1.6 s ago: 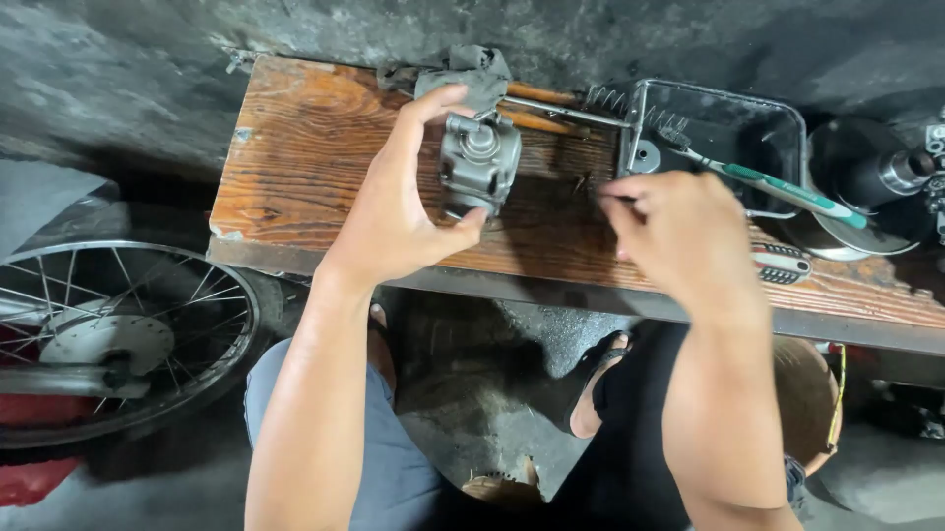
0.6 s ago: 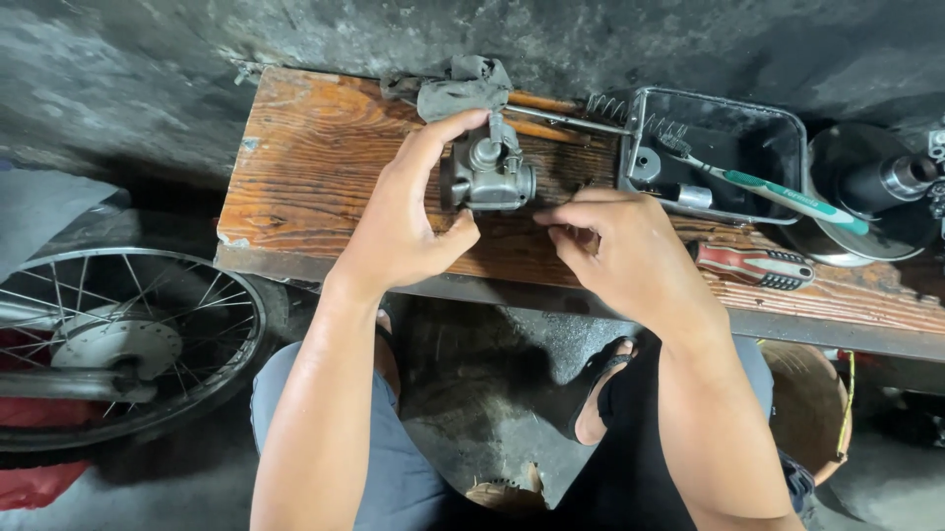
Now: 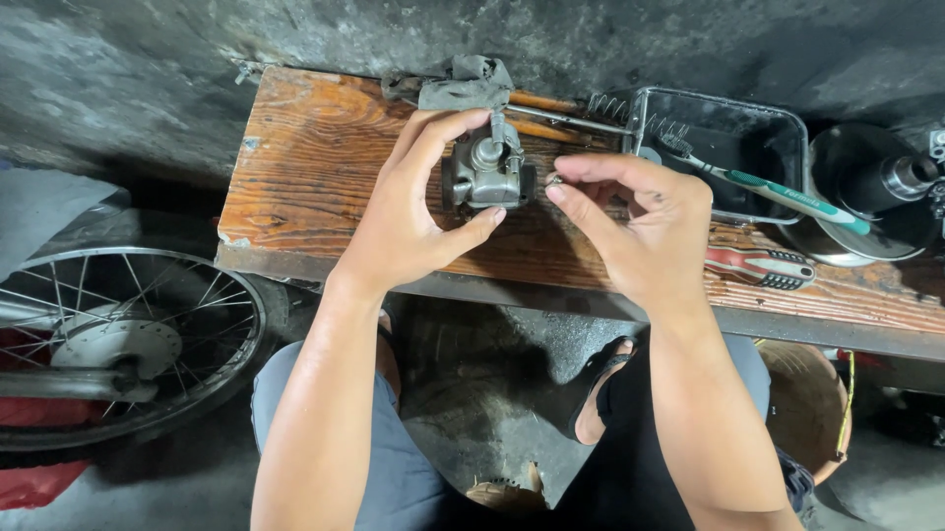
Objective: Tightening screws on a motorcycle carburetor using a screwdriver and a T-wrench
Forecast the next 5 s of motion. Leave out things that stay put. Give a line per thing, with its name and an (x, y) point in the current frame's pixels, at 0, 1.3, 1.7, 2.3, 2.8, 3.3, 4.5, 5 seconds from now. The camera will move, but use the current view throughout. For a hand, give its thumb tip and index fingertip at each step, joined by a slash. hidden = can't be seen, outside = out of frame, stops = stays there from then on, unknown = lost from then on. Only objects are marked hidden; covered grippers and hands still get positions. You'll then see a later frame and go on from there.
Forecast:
gray metal carburetor: (486, 171) (492, 171) (501, 172) (497, 171) (517, 164) (498, 184) (507, 191) (507, 193)
stars-and-stripes screwdriver: (723, 260) (724, 256) (725, 256) (734, 208) (714, 175) (659, 194) (649, 195) (646, 214)
left hand: (502, 206)/(486, 117) (509, 209)/(484, 104) (524, 213)/(493, 105) (525, 209)/(470, 138) (546, 202)/(505, 114) (506, 225)/(506, 127) (513, 232)/(522, 143) (514, 232)/(523, 144)
right hand: (550, 189)/(560, 168) (755, 269)/(750, 247) (743, 286)/(743, 247) (737, 235)/(771, 186) (736, 172)/(773, 156) (683, 185)/(700, 165) (719, 195)/(730, 147) (742, 179)/(695, 187)

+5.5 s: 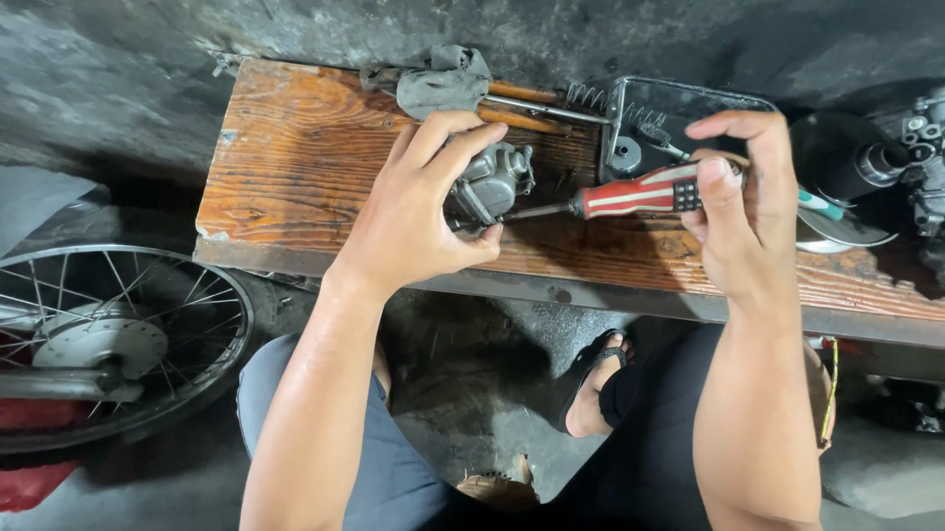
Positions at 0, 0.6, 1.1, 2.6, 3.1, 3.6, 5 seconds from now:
right hand: (714, 154)/(697, 137) (755, 151)/(710, 89) (766, 148)/(716, 134) (709, 162)/(695, 177) (717, 186)/(711, 131) (709, 189)/(702, 136) (711, 161)/(691, 208)

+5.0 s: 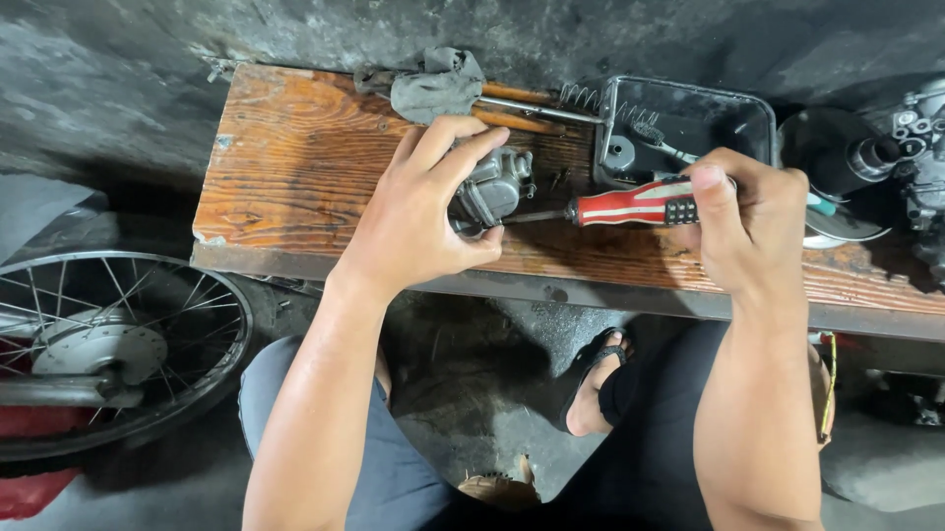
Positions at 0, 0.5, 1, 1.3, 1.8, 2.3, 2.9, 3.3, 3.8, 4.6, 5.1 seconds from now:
stars-and-stripes screwdriver: (620, 207) (622, 202) (620, 198) (618, 206) (618, 204) (619, 211) (618, 207) (620, 210) (666, 167) (616, 164) (612, 167)
left hand: (494, 228)/(503, 136) (497, 229)/(504, 136) (495, 229)/(505, 136) (497, 228)/(507, 135) (498, 234)/(506, 140) (500, 229)/(508, 139) (498, 235)/(508, 140) (497, 231)/(506, 138) (485, 218)/(492, 117) (498, 220)/(485, 145) (500, 219)/(487, 135)
right hand: (703, 159)/(685, 206) (696, 174)/(678, 167) (686, 200)/(687, 148) (687, 171)/(664, 181) (672, 188)/(662, 171) (662, 190)/(660, 196) (665, 195)/(662, 180) (656, 185)/(658, 193) (744, 145)/(727, 148) (684, 140)/(667, 151) (673, 160)/(662, 154)

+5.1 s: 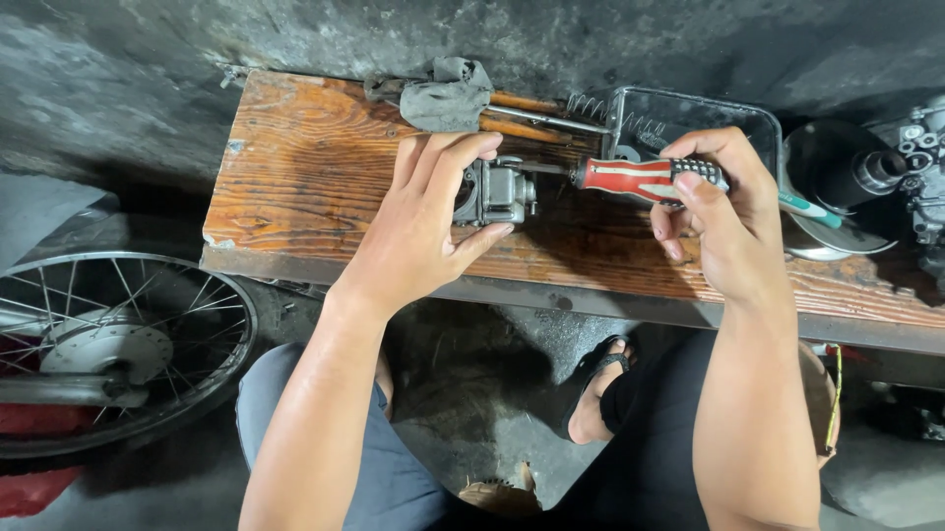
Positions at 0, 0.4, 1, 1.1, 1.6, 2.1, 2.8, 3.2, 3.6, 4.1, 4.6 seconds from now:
left hand: (507, 226)/(496, 143) (508, 235)/(504, 147) (512, 236)/(518, 172) (513, 234)/(518, 171) (512, 235)/(510, 144) (509, 233)/(506, 143) (507, 240)/(497, 148) (506, 237)/(495, 143) (511, 240)/(492, 134) (507, 241)/(499, 140) (509, 240)/(500, 139)
right hand: (680, 170)/(669, 163) (711, 138)/(681, 173) (714, 130)/(678, 160) (714, 130)/(679, 159) (711, 135)/(679, 159) (693, 173)/(677, 168) (717, 171)/(697, 157) (710, 185)/(719, 138) (716, 159)/(699, 132) (704, 179)/(716, 135) (724, 165)/(718, 131)

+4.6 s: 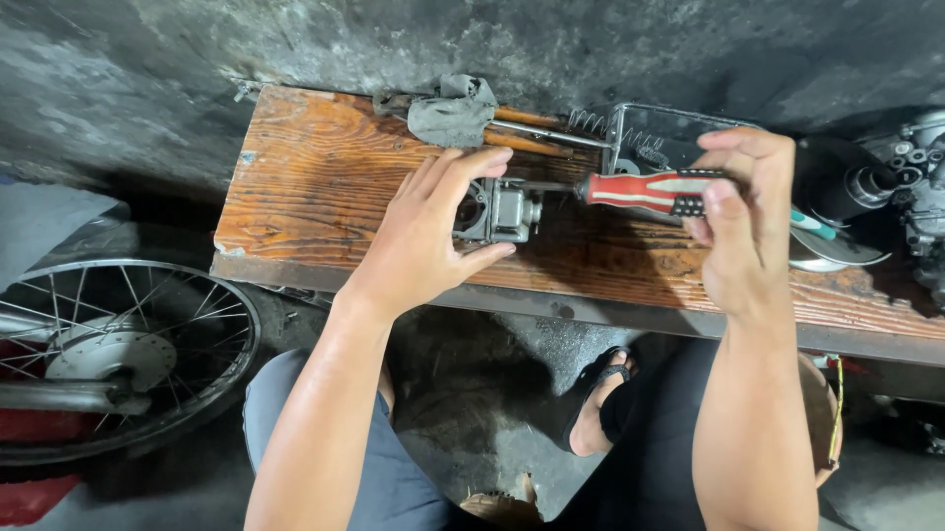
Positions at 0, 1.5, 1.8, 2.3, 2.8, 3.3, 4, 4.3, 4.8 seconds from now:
right hand: (719, 179)/(713, 147) (711, 183)/(706, 175) (716, 201)/(713, 147) (716, 177)/(676, 195) (702, 193)/(680, 184) (702, 176)/(695, 157) (701, 221)/(687, 168) (704, 233)/(682, 180) (720, 185)/(710, 149)

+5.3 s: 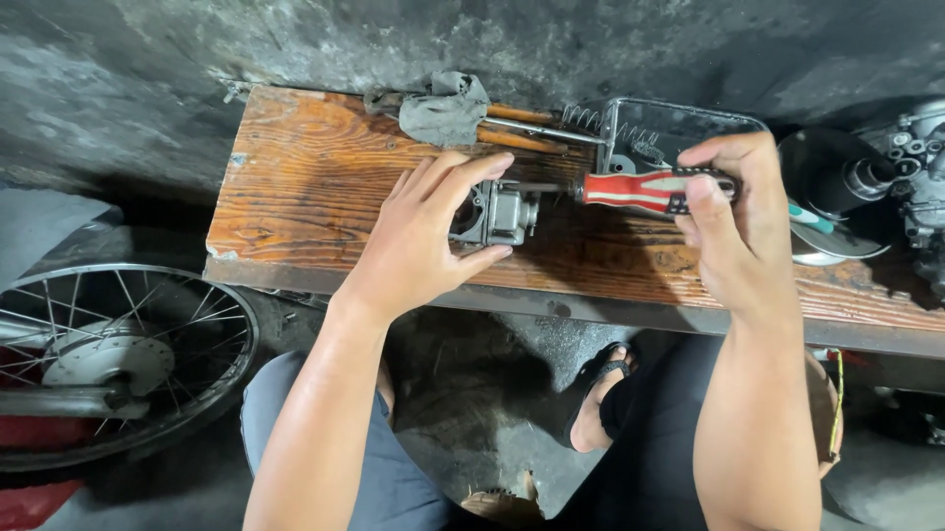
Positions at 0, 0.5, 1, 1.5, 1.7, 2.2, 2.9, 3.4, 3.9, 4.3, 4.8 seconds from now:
right hand: (700, 177)/(690, 164) (664, 213)/(678, 174) (675, 183)/(659, 204) (706, 223)/(707, 156) (725, 160)/(703, 155) (694, 201)/(682, 182) (697, 175)/(680, 184) (708, 198)/(691, 171) (700, 199)/(695, 164) (693, 173)/(678, 184) (692, 183)/(677, 171)

